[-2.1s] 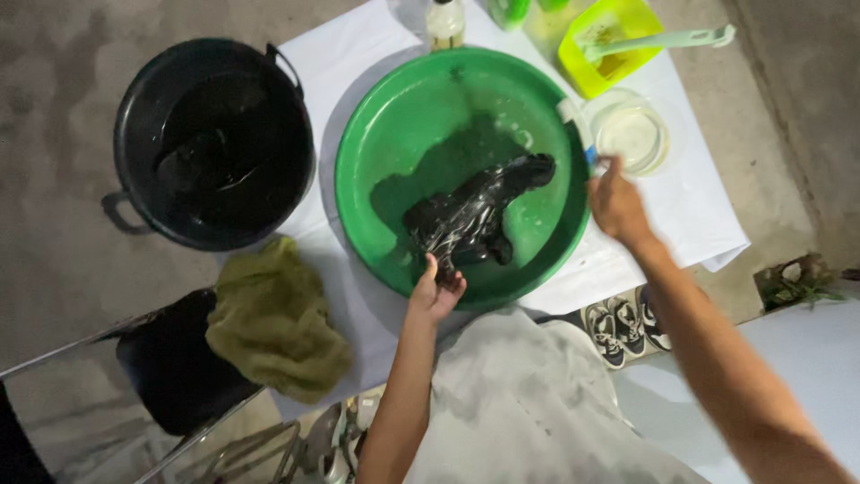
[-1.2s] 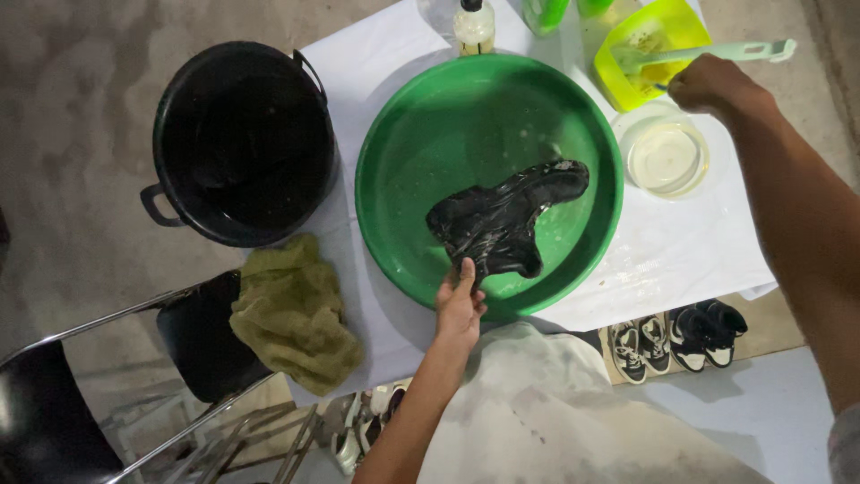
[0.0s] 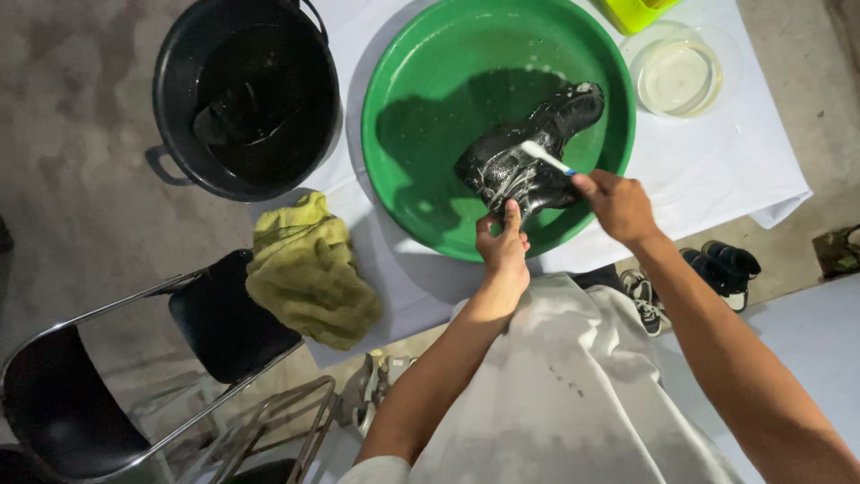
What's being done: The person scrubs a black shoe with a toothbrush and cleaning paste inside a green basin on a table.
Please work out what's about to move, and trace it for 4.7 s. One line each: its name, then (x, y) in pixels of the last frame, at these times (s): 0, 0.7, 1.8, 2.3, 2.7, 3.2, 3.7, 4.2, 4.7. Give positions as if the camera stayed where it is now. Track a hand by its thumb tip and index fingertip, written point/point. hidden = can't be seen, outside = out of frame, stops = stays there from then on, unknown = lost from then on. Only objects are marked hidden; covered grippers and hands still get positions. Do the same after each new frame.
white and blue toothbrush: (564, 169) (582, 167) (573, 178) (587, 160) (568, 165) (572, 163) (531, 193) (533, 200) (539, 201)
left hand: (512, 202)/(504, 212) (496, 214)/(488, 222) (497, 205)/(490, 212) (501, 205)/(493, 215) (497, 208)/(490, 218) (497, 210)/(489, 219) (499, 210)/(491, 219) (496, 211)/(489, 218) (491, 211)/(484, 221)
right hand: (575, 177)/(590, 192) (590, 181)/(598, 197) (583, 190)/(599, 205) (588, 175)/(601, 190) (580, 176)/(590, 190) (580, 174)/(592, 193) (547, 202)/(567, 211) (557, 204)/(574, 210) (563, 207)/(580, 212)

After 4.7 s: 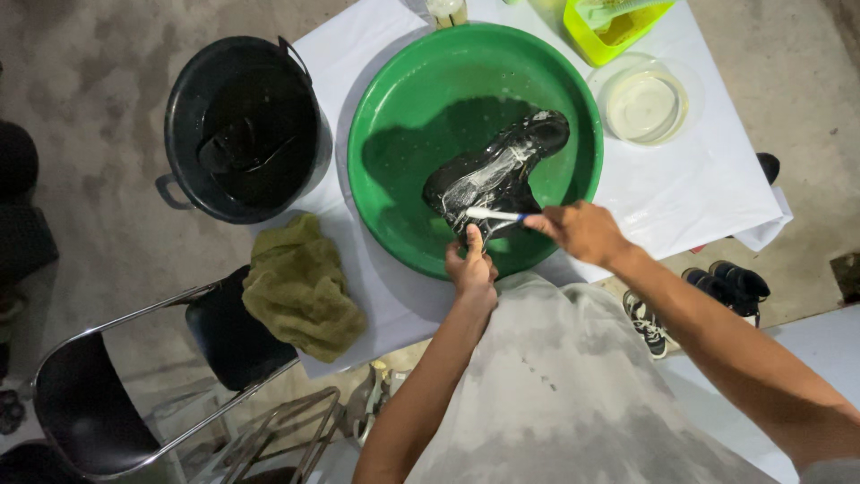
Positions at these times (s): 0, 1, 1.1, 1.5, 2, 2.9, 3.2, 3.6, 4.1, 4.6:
white and blue toothbrush: (515, 216) (647, 3) (643, 7) (648, 34) (527, 193) (570, 166) (555, 189) (522, 196) (524, 189) (528, 182)
right hand: (535, 221)/(556, 226) (678, 14)/(678, 7) (666, 13)/(672, 9) (658, 34)/(676, 24) (547, 208)/(556, 214) (578, 172)/(603, 182) (561, 186)/(582, 183) (535, 195)/(560, 193) (538, 189)/(566, 185) (540, 184)/(556, 170)

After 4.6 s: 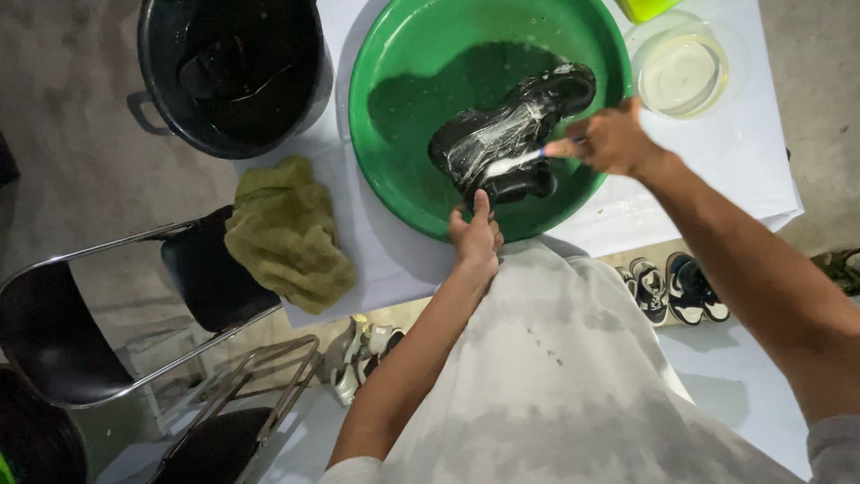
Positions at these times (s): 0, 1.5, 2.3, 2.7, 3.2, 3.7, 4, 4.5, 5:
black shoe: (509, 132) (508, 131) (510, 132) (511, 135) (510, 132) (515, 133) (523, 141) stops
white and blue toothbrush: (537, 155) (544, 155) (569, 126) (584, 149) (586, 142) (590, 161) (581, 196) (591, 213) (583, 214)
left hand: (480, 192)/(475, 202) (479, 193)/(476, 206) (479, 192)/(475, 202) (477, 192)/(471, 201) (473, 191)/(471, 201) (485, 196)/(484, 214) (505, 209)/(511, 225) (510, 212)/(502, 219) (502, 214)/(502, 224)
right hand: (551, 159)/(568, 145) (560, 157)/(578, 158) (579, 131)/(595, 138) (591, 147)/(612, 150) (598, 144)/(629, 152) (602, 167)/(625, 198) (584, 211)/(602, 237) (591, 229)/(608, 264) (584, 227)/(599, 260)

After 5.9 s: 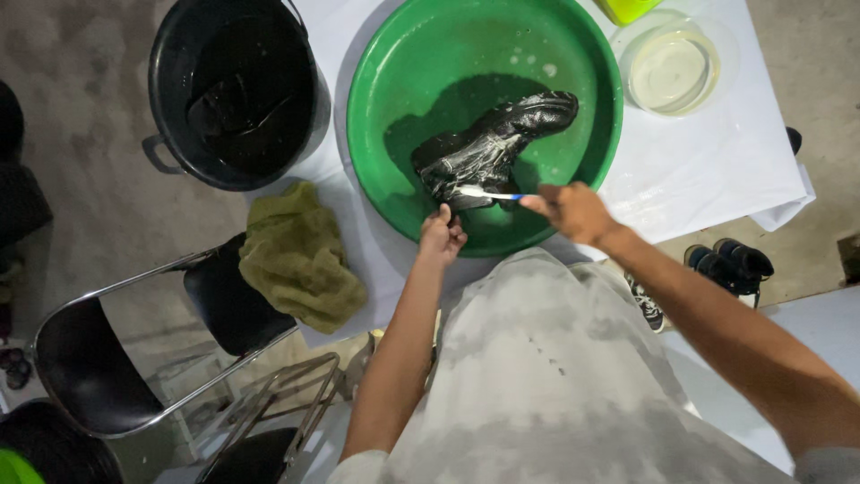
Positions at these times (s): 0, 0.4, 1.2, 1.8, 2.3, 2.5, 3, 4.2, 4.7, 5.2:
black shoe: (490, 149) (490, 148) (483, 142) (499, 133) (473, 110) (474, 108) (474, 87) (476, 118) (476, 117) (486, 124)
white and blue toothbrush: (509, 196) (562, 145) (494, 176) (581, 135) (676, 30) outside hidden hidden hidden (607, 83)
left hand: (445, 202)/(447, 208) (444, 204)/(447, 210) (451, 182)/(459, 199) (483, 176)/(472, 221) (421, 134)/(394, 127) (434, 120)/(431, 122) (477, 145)/(449, 98) (451, 133)/(451, 157) (472, 140)/(470, 147) (470, 159)/(472, 148)
right hand: (526, 201)/(550, 208) (573, 157)/(586, 158) (515, 178)/(532, 185) (590, 147)/(603, 189) (682, 56)/(695, 57) outside/(710, 3) outside outside outside (624, 129)/(617, 116)

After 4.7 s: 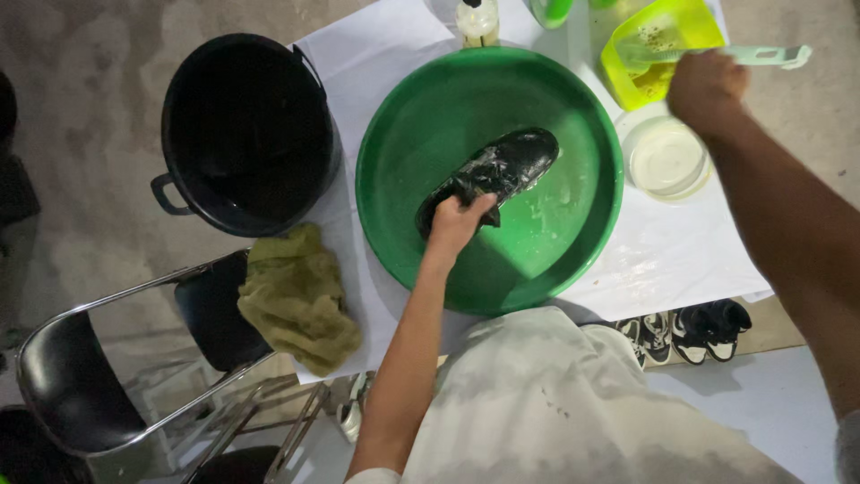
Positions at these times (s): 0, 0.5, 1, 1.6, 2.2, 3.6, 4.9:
black shoe: (492, 179) (501, 185) stops
white and blue toothbrush: hidden (624, 168) (513, 224) (525, 211) (501, 198) (508, 222) (667, 132)
left hand: (487, 201)/(483, 205) (483, 218)/(485, 207) (481, 208)/(487, 197) (462, 188)/(481, 184) (460, 169)/(485, 171) (467, 168)/(498, 163) (477, 183)/(496, 191)
right hand: (676, 86)/(693, 85) (639, 214)/(631, 200) (529, 258)/(525, 229) (548, 244)/(538, 213) (531, 239)/(515, 202) (537, 263)/(520, 230) (675, 172)/(676, 146)

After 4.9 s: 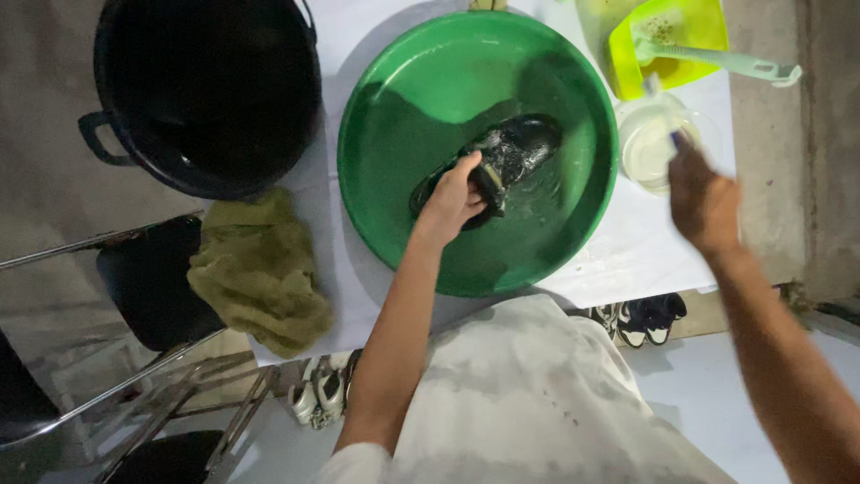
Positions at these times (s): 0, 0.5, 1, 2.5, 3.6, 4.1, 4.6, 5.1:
black shoe: (497, 161) (509, 149) (514, 154) stops
white and blue toothbrush: (671, 125) (685, 108) (699, 92) (526, 216) (524, 181) (522, 164) (528, 168) (529, 178)
left hand: (473, 156)/(489, 168) (514, 207)/(490, 136) (510, 207)/(480, 143) (493, 206)/(467, 141) stops
right hand: (672, 166)/(677, 140) (669, 87)/(682, 74) (727, 104)/(715, 104) (536, 254)/(534, 220) (530, 184)/(535, 188) (530, 169)/(532, 186) (538, 175)/(539, 185) (537, 185)/(532, 203)

